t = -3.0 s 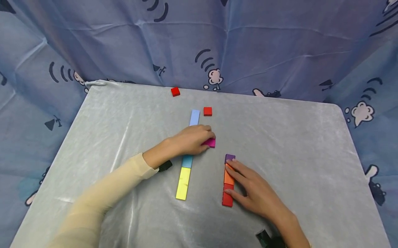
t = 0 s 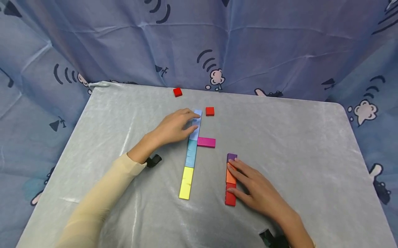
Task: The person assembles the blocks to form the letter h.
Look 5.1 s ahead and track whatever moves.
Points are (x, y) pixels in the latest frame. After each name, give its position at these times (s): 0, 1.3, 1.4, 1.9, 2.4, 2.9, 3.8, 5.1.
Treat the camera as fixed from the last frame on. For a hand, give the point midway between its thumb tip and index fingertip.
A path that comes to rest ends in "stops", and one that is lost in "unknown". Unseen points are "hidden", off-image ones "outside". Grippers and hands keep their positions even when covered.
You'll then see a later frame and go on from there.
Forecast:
orange-red square block: (210, 111) (212, 113) (211, 113) (212, 114) (213, 116) (215, 121) (221, 137) (219, 144)
left hand: (206, 122) (221, 113) (219, 114) (219, 114) (221, 117) (224, 122) (230, 138) (229, 145)

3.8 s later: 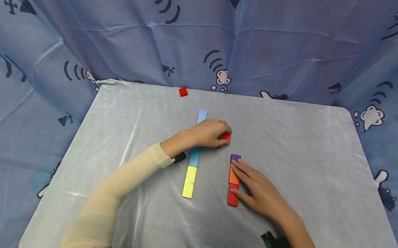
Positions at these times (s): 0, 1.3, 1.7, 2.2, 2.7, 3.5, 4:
left hand: (235, 139) (234, 146) (232, 146) (230, 139) (206, 124) (191, 103) (194, 97)

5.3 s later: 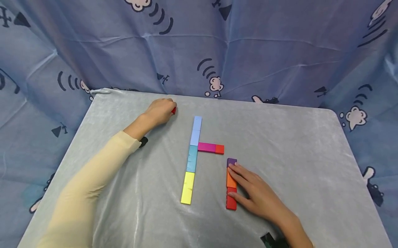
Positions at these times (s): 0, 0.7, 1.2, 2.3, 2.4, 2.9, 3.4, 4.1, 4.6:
red square block: (173, 110) (190, 111) (213, 132) (232, 149) (233, 152) stops
left hand: (179, 112) (198, 113) (222, 133) (240, 151) (239, 152) (238, 154) (239, 155) (238, 155) (238, 159)

